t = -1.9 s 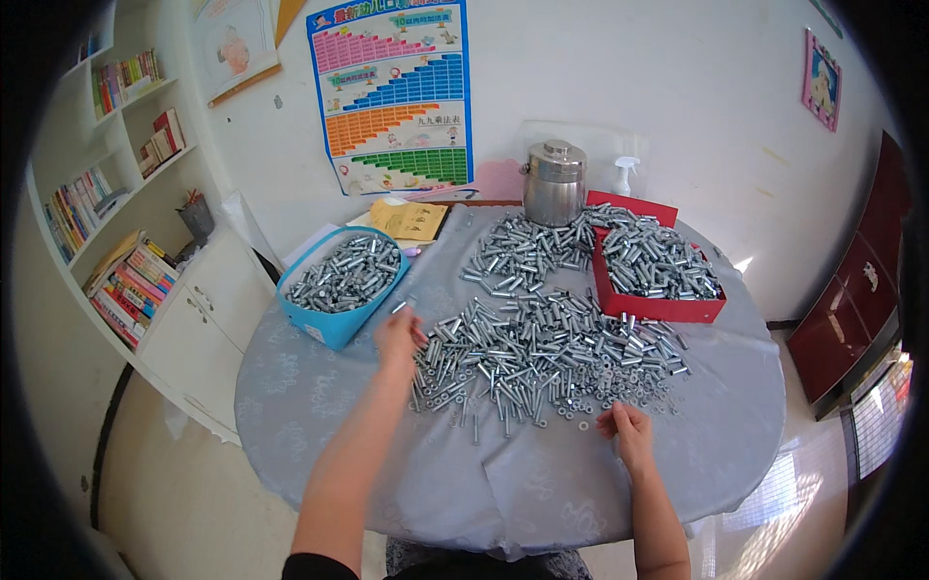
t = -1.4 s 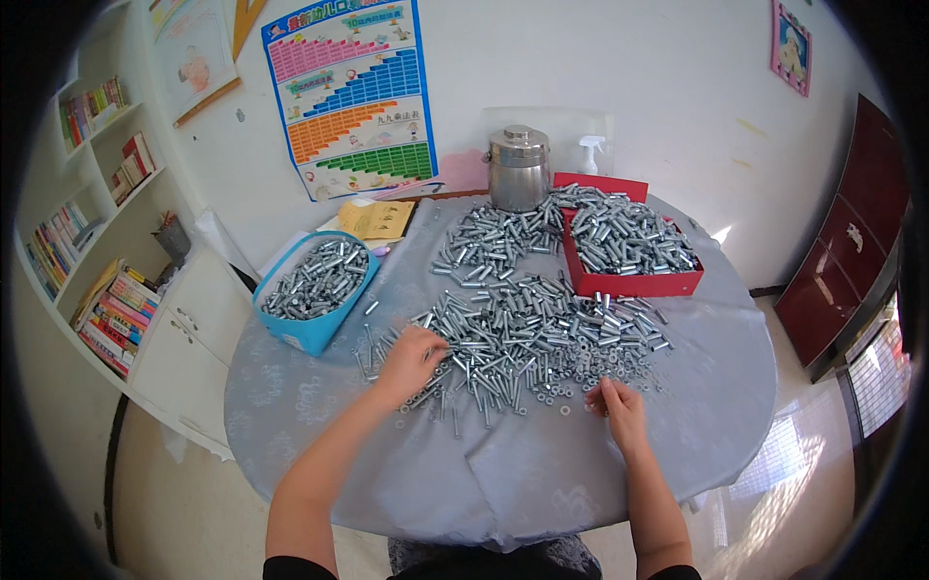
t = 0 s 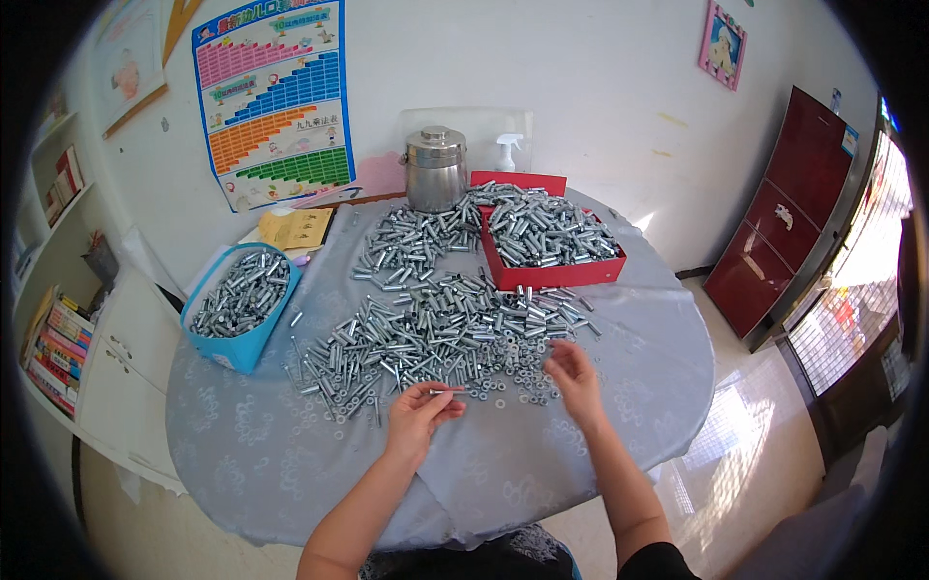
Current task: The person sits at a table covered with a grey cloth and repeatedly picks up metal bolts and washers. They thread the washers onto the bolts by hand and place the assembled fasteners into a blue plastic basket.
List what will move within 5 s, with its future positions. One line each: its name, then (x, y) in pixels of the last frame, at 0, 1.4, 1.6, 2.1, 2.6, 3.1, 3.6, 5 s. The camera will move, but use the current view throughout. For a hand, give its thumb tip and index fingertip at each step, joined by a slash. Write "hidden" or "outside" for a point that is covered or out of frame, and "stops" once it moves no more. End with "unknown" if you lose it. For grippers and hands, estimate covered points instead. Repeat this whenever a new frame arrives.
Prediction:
silver metal bolt: (446, 391) (461, 403) (466, 406) (475, 412) stops
silver metal sleeve: (555, 345) (463, 401) (467, 404) (475, 412) stops
left hand: (444, 395)/(445, 387) (447, 402)/(460, 401) (451, 403)/(465, 403) (460, 410)/(473, 410) stops
right hand: (545, 365)/(551, 346) (509, 408)/(511, 399) (505, 409)/(509, 400) (503, 403)/(505, 399) (495, 411)/(495, 402) (552, 386)/(557, 381) (540, 393)/(544, 388) (539, 407)/(540, 396)

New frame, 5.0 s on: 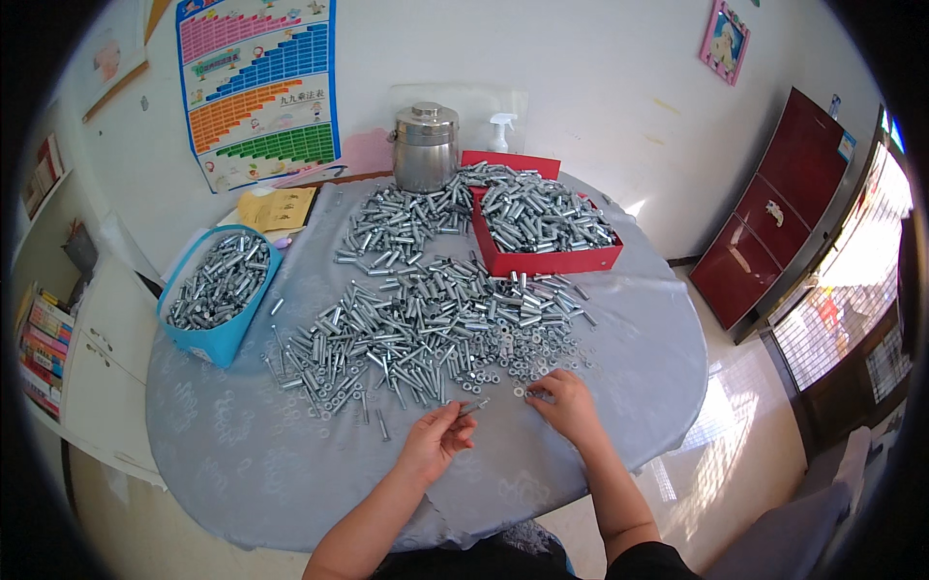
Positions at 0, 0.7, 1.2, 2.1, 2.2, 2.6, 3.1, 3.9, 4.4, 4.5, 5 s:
silver metal bolt: (472, 407) (468, 408) (461, 405) (415, 375) (375, 346) (236, 283) hidden hidden hidden hidden hidden
silver metal bolt: hidden hidden hidden hidden hidden hidden hidden (415, 401) (460, 405) (462, 408) (476, 421)
silver metal sleeve: (470, 407) (468, 408) (461, 405) (415, 375) (375, 346) hidden hidden hidden hidden hidden hidden
silver metal sleeve: hidden hidden hidden hidden hidden hidden hidden (532, 318) (494, 394) (488, 400) (481, 420)
small hex nut: (528, 394) (487, 401) (474, 402) (428, 367) hidden hidden hidden hidden hidden hidden hidden
left hand: (449, 405)/(466, 408) (451, 405)/(465, 406) (445, 403)/(459, 403) (397, 377)/(410, 373) (357, 349)/(368, 345) (252, 285)/(245, 269) (388, 395)/(397, 386) (432, 397)/(429, 395) (449, 406)/(452, 410) (450, 409)/(454, 413) (467, 420)/(473, 413)
right hand: (532, 400)/(533, 388) (494, 407)/(492, 396) (500, 396)/(490, 404) (510, 385)/(496, 401) (513, 384)/(499, 400) (513, 383)/(500, 396) (517, 381)/(504, 390) (536, 324)/(532, 315) (504, 400)/(498, 389) (499, 405)/(493, 394) (479, 429)/(477, 412)

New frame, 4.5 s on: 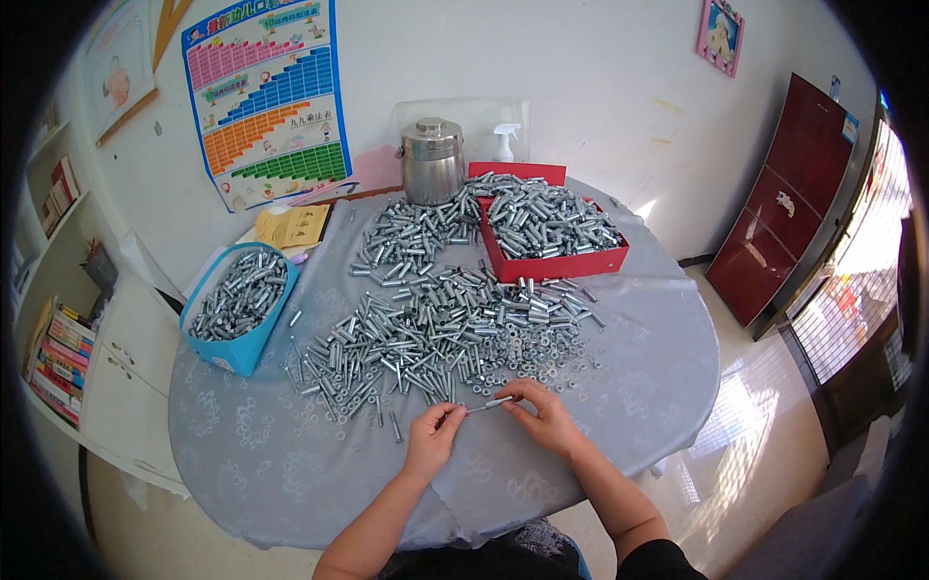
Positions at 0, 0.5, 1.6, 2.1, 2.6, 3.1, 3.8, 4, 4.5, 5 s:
silver metal sleeve: (498, 402) (491, 421) (471, 422) (473, 422) (473, 424) (468, 422) (471, 421) (477, 425) (471, 423) (463, 418)
flat metal washer: hidden hidden (524, 392) (497, 419) (484, 421) hidden hidden hidden hidden hidden
small spring washer: hidden hidden hidden hidden hidden (521, 386) (499, 412) (492, 418) hidden hidden
right hand: (508, 406)/(503, 396) (490, 430)/(487, 413) (529, 397)/(534, 390) (503, 419)/(508, 413) (491, 429)/(490, 414) (526, 394)/(528, 385) (503, 412)/(501, 409) (498, 417)/(495, 414) (521, 395)/(529, 393) (541, 400)/(549, 393)

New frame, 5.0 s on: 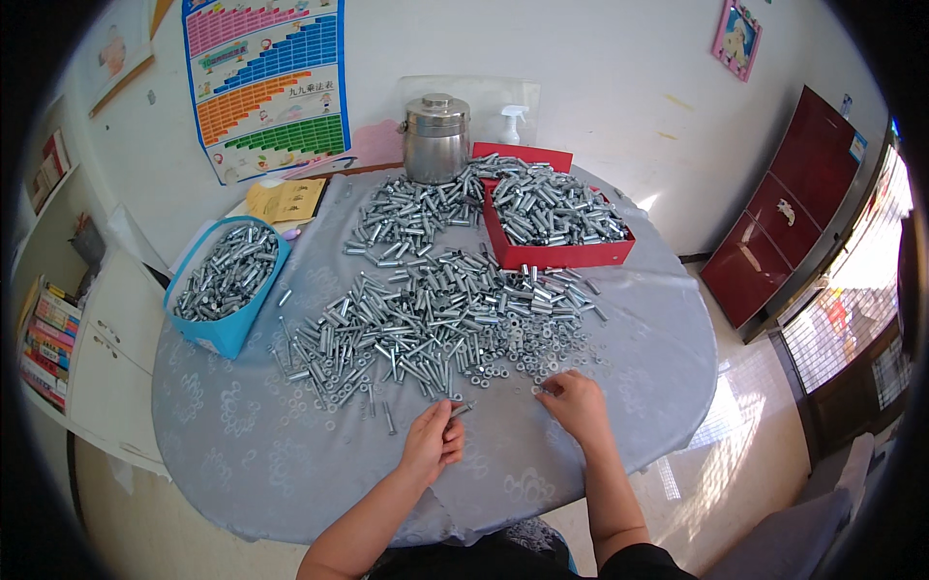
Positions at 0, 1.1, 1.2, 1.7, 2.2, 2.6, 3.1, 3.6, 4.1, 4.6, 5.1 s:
silver metal bolt: (460, 410) (479, 422) (475, 418) (461, 413) (390, 370) (226, 274) hidden hidden hidden hidden hidden
silver metal bolt: hidden hidden hidden hidden hidden hidden hidden (406, 370) (415, 394) (458, 403) (479, 421)
silver metal sleeve: (459, 410) (477, 422) (473, 419) (459, 413) (390, 370) hidden hidden hidden hidden hidden hidden
silver metal sleeve: (601, 313) (601, 313) (601, 313) (601, 313) (601, 313) (601, 313) (601, 313) (601, 313) (604, 312) (497, 400) (487, 421)
small hex nut: (539, 390) (493, 422) (487, 416) (474, 410) hidden hidden hidden hidden hidden hidden hidden
left hand: (445, 401)/(461, 410) (462, 412)/(476, 421) (456, 409)/(471, 418) (443, 401)/(460, 411) (367, 362)/(386, 362) (230, 278)/(223, 265) (407, 378)/(413, 373) (400, 377)/(404, 369) (433, 390)/(432, 384) (464, 399)/(465, 402) (476, 410)/(480, 407)
right hand: (540, 394)/(548, 387) (498, 409)/(498, 415) (501, 404)/(496, 413) (496, 410)/(487, 422) (515, 392)/(505, 409) (512, 392)/(502, 407) (520, 388)/(510, 399) (573, 346)/(575, 338) (600, 319)/(604, 310) (505, 405)/(500, 391) (484, 430)/(483, 412)

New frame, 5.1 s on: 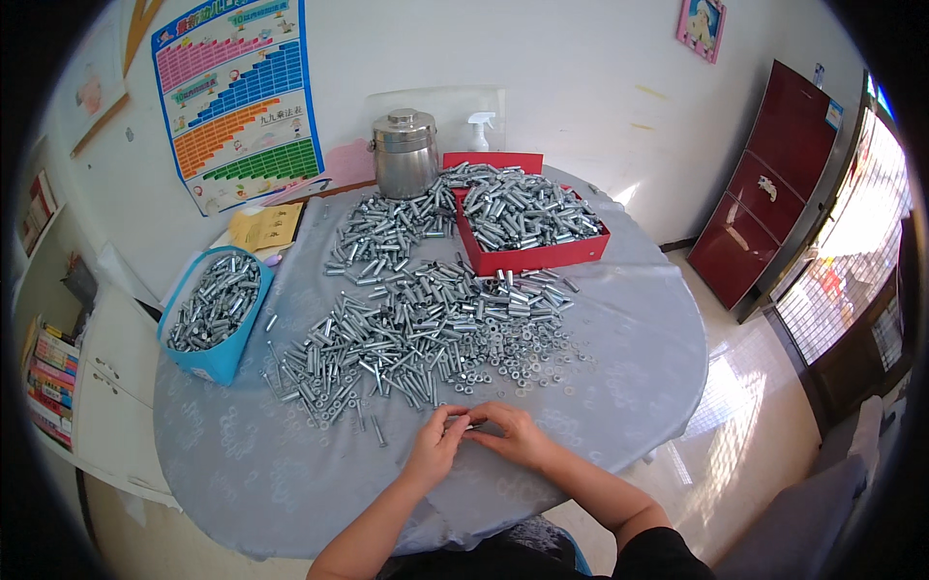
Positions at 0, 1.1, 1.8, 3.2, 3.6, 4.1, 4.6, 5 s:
silver metal sleeve: (472, 426) (455, 419) (460, 423) (458, 422) (455, 421) (457, 421) (466, 427) (451, 417)
flat metal washer: hidden (493, 409) (473, 420) hidden hidden hidden hidden hidden
small hex nut: hidden hidden hidden hidden (520, 382) (477, 415) (482, 425) (466, 411)
left hand: (464, 416)/(468, 413) (447, 409)/(460, 416) (449, 410)/(463, 418) (448, 409)/(460, 416) (446, 409)/(460, 415) (447, 408)/(460, 414) (459, 415)/(465, 418) (442, 406)/(451, 411)
right hand: (472, 435)/(470, 418) (497, 410)/(504, 405) (480, 421)/(478, 413) (486, 417)/(487, 406) (518, 386)/(530, 381) (485, 421)/(480, 407) (482, 419)/(483, 419) (487, 415)/(479, 418)

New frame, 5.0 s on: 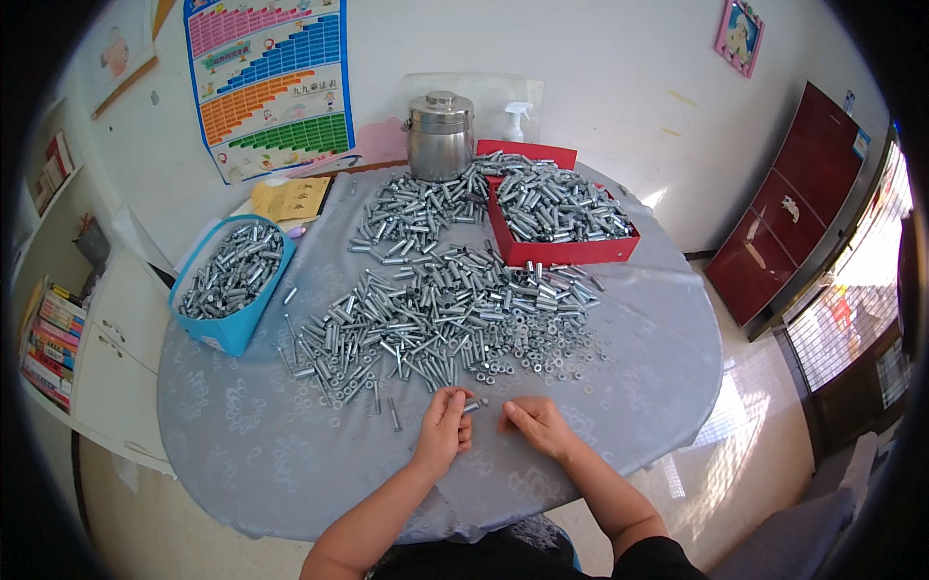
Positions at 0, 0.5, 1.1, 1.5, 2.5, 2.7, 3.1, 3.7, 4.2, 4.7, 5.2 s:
silver metal bolt: (473, 406) (461, 397) (234, 269) hidden hidden hidden hidden hidden hidden hidden hidden
silver metal bolt: hidden hidden hidden hidden (429, 384) (441, 386) (471, 400) (480, 410) stops
silver metal sleeve: hidden hidden hidden hidden (584, 310) (569, 335) (505, 392) (479, 410) stops
flat metal washer: hidden hidden hidden hidden hidden hidden hidden hidden hidden (544, 391) (514, 406)
left hand: (460, 394)/(469, 400) (446, 387)/(456, 390) (242, 268)/(233, 257) (381, 354)/(385, 344) (445, 382)/(442, 376) (460, 381)/(459, 377) (478, 400)/(479, 401) (474, 402)/(479, 409) stops
right hand: (505, 407)/(496, 409) (503, 408)/(497, 420) (515, 394)/(507, 405) (521, 388)/(513, 397) (574, 312)/(581, 302) (563, 339)/(567, 329) (519, 398)/(519, 386) (530, 394)/(529, 383) (555, 383)/(555, 376) (551, 394)/(556, 387) (519, 406)/(523, 401)

